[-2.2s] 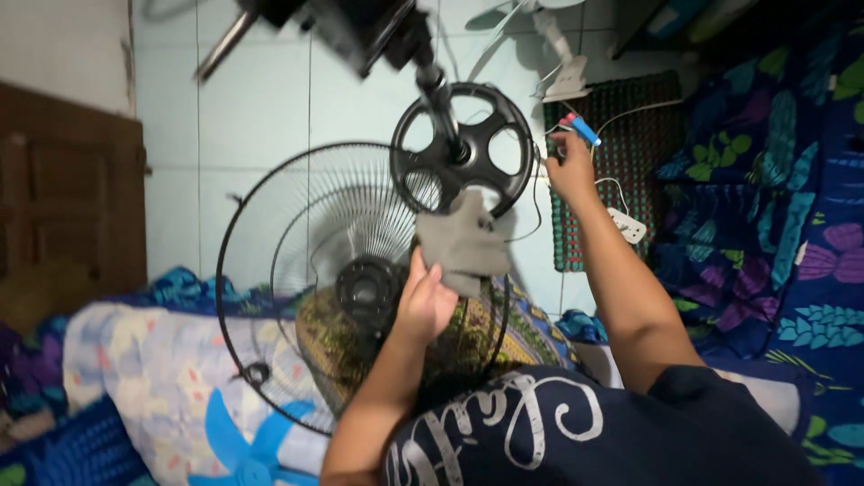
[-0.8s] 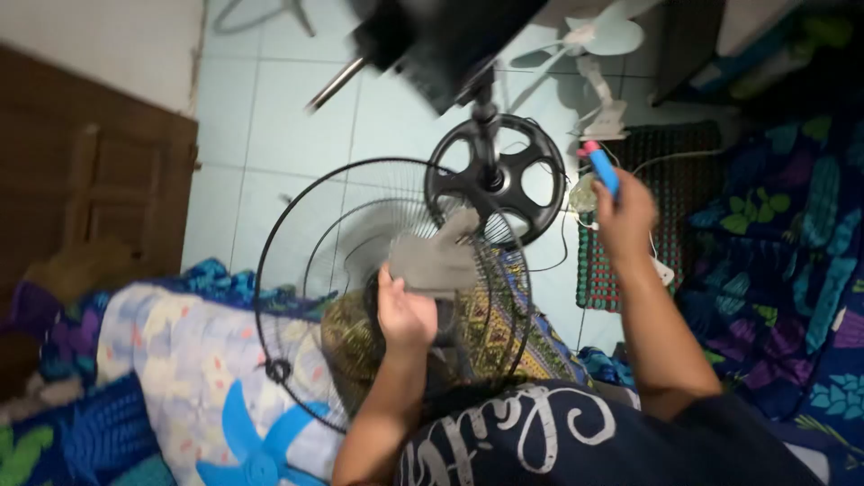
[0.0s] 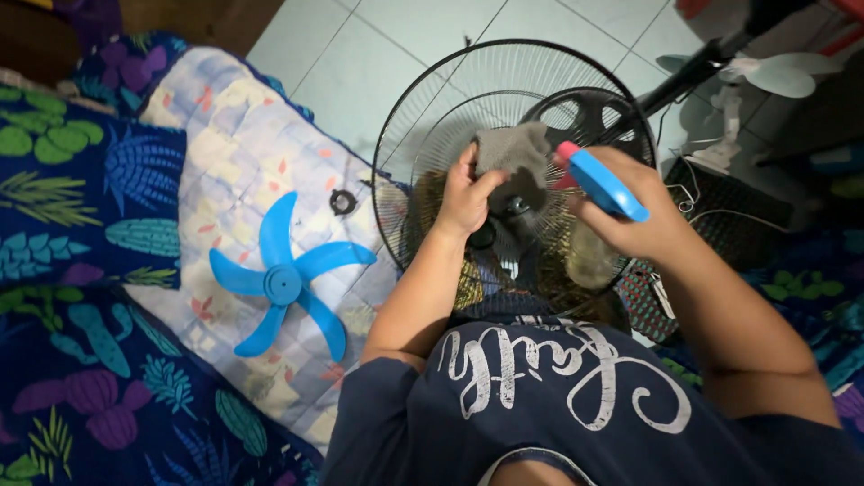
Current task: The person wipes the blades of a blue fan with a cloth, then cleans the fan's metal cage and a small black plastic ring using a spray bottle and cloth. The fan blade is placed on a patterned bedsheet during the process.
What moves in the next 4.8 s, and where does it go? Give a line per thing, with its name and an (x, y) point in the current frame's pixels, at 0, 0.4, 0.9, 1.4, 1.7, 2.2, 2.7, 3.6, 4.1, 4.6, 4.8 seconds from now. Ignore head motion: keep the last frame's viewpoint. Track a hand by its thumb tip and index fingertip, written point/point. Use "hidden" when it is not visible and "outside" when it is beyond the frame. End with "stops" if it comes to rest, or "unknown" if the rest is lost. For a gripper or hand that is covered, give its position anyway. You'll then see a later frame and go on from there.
grey cloth: (513, 159) (494, 150) (496, 154) (498, 155) (494, 154) (496, 155) (503, 162) (537, 183) (553, 175) (560, 178) (563, 178)
spray bottle with blue head: (597, 216) (586, 226) (586, 229) (599, 219) (605, 233) (602, 256) (613, 247) (779, 220) (666, 223) (640, 228) (642, 229)
left hand: (501, 173)/(501, 143) (483, 173)/(475, 124) (480, 181)/(481, 126) (482, 182)/(484, 125) (478, 177)/(475, 122) (469, 151)/(484, 123) (471, 151)/(495, 129) (504, 165)/(533, 157) (521, 161)/(547, 152) (529, 164)/(551, 154) (532, 166)/(553, 155)
right hand: (576, 207)/(564, 165) (550, 215)/(546, 205) (555, 215)/(547, 203) (572, 202)/(565, 188) (578, 224)/(570, 207) (566, 246)/(560, 235) (578, 236)/(578, 226) (788, 217)/(817, 205) (653, 226)/(666, 218) (636, 225)/(643, 224) (640, 226)/(643, 224)

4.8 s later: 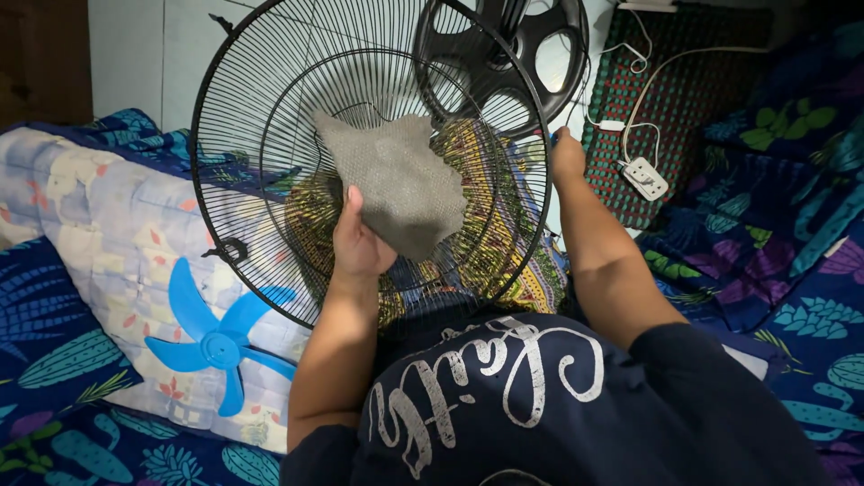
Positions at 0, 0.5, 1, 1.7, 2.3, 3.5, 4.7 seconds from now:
grey cloth: (400, 182) (396, 177) (349, 160) (407, 83) (355, 168) (322, 201) (336, 189)
spray bottle with blue head: (555, 143) (544, 158) hidden hidden hidden hidden hidden
black fan blade cap: (392, 226) (392, 226) (392, 226) (401, 195) (373, 156) (366, 174) (380, 171)
left hand: (354, 189)/(382, 155) (347, 187)/(371, 152) (307, 168)/(309, 143) (386, 234)/(360, 202) (353, 194)/(340, 173) (351, 202)/(276, 167) (365, 201)/(347, 186)
right hand: (552, 140)/(556, 134) (619, 59)/(627, 52) (362, 161)/(353, 122) (432, 66)/(415, 27) (365, 173)/(355, 159) (343, 213)/(331, 200) (340, 190)/(342, 179)

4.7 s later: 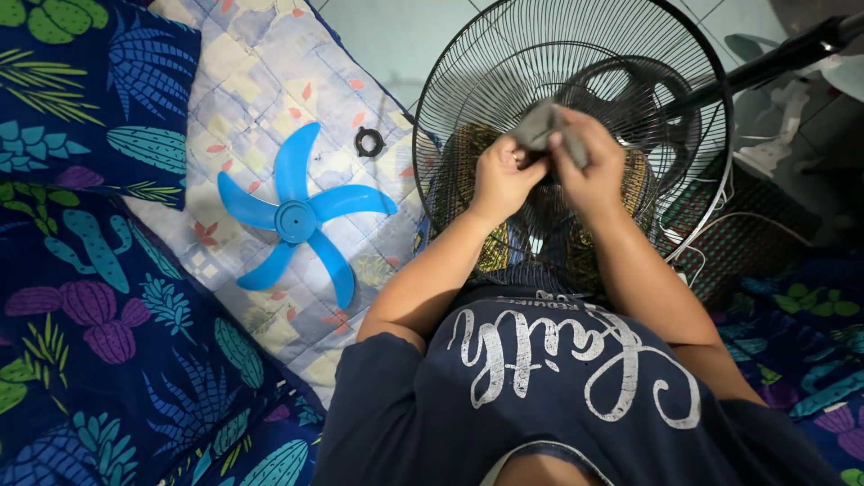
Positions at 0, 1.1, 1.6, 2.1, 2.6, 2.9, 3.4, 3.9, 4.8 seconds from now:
grey cloth: (548, 132) (585, 117) (550, 134) (554, 116) (572, 121) (546, 128) (582, 138) (546, 133) (599, 127)
black fan blade cap: (527, 153) (538, 129) (516, 119) (535, 134) (554, 139) (547, 135) (536, 127) (542, 132) (554, 141)
left hand: (551, 158)/(544, 138) (537, 143)/(530, 125) (515, 122)/(508, 116) (520, 132)/(531, 124) (545, 158)/(547, 134) (527, 142)/(528, 110) (512, 128)/(532, 106) (521, 136)/(531, 109) (536, 154)/(549, 119)
right hand: (553, 135)/(558, 128) (600, 119)/(592, 101) (551, 153)/(551, 137) (560, 138)/(558, 111) (566, 141)/(570, 118) (547, 167)/(544, 123) (565, 153)/(573, 137) (543, 161)/(543, 121) (605, 117)/(591, 103)

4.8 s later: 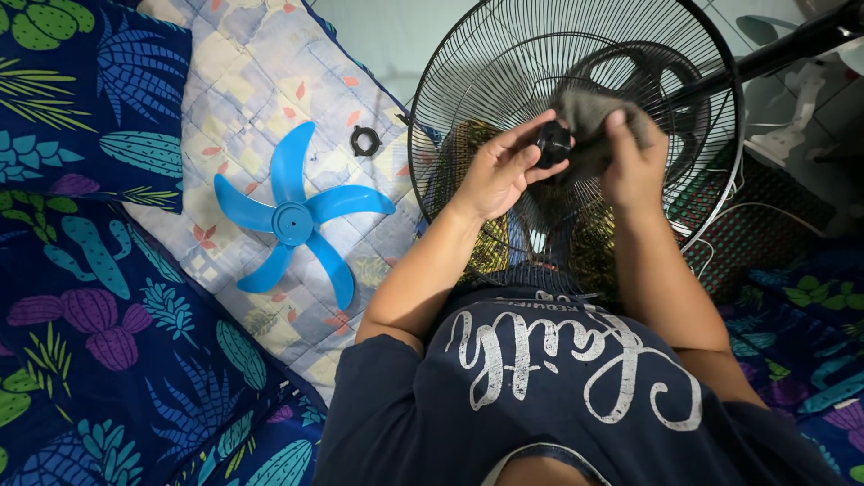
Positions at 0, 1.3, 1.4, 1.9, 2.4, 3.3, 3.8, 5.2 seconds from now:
grey cloth: (597, 127) (570, 130) (579, 139) (536, 139) (536, 134) (566, 145) (555, 127) (553, 122)
black fan blade cap: (551, 142) (550, 141) (548, 134) hidden hidden (540, 132) stops
left hand: (533, 154)/(546, 119) (533, 149)/(520, 96) (523, 138)/(523, 95) (515, 134)/(519, 101) (511, 130)/(517, 97) (533, 141)/(537, 121) (518, 133)/(533, 106) (521, 138)/(531, 111)
right hand: (603, 118)/(589, 103) (580, 126)/(571, 116) (604, 113)/(586, 111) (527, 165)/(520, 137) (540, 158)/(540, 123) (544, 157)/(567, 151) (554, 145)/(557, 122) (555, 138)/(553, 119)

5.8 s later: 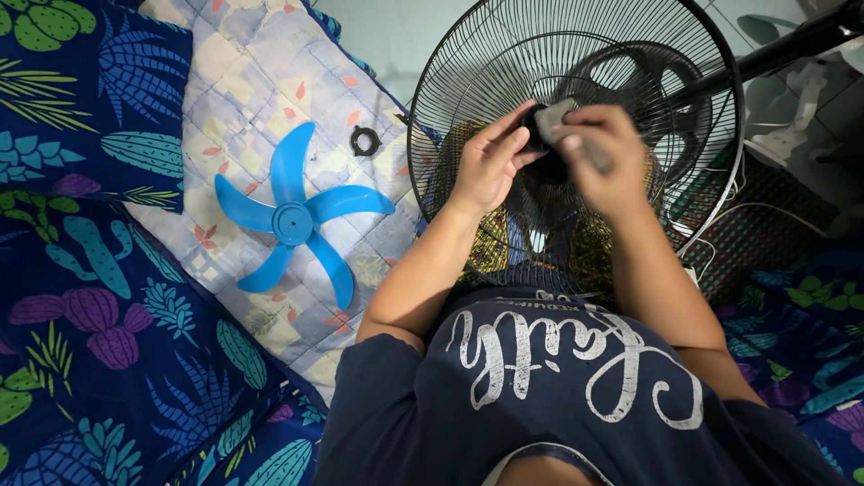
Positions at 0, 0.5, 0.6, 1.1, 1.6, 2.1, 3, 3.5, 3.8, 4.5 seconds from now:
grey cloth: (564, 128) (559, 130) (560, 131) (562, 133) (561, 143) (567, 141) (556, 126) (579, 140) stops
black fan blade cap: (535, 127) (534, 121) (534, 120) (537, 121) (534, 120) (540, 125) (538, 136) (545, 141) stops
left hand: (519, 134)/(529, 104) (527, 134)/(530, 99) (527, 134)/(529, 99) (528, 138)/(530, 103) (526, 139)/(525, 104) (522, 139)/(528, 107) (525, 140)/(535, 115) (532, 146)/(544, 124) (543, 154)/(551, 126) (536, 149)/(548, 124)
right hand: (572, 141)/(567, 131) (552, 141)/(556, 128) (551, 139)/(556, 128) (563, 144)/(555, 133) (546, 153)/(542, 142) (568, 145)/(571, 139) (553, 134)/(550, 122) (567, 140)/(574, 130) (566, 132)/(583, 137) (571, 129)/(589, 138)

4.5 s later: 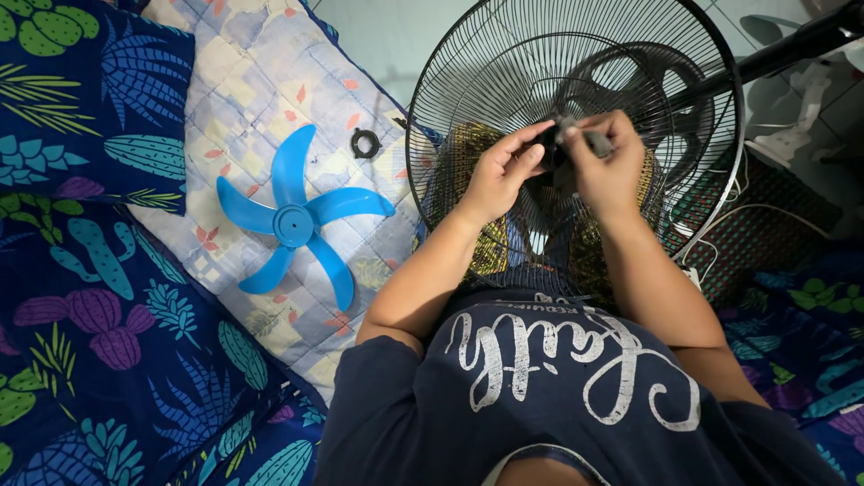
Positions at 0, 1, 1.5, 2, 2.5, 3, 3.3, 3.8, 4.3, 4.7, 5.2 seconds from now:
grey cloth: (581, 140) (577, 142) (576, 142) (577, 143) (579, 147) (617, 126) (575, 141) stops
right hand: (573, 130)/(591, 140) (564, 148)/(576, 143) (562, 150)/(580, 147) (564, 149)/(579, 147) (562, 151)/(574, 147) (598, 120)/(615, 108) (563, 143)/(568, 130) (560, 139)/(569, 133) (559, 140)/(566, 135) (569, 132)/(575, 128) (565, 146)/(571, 126)

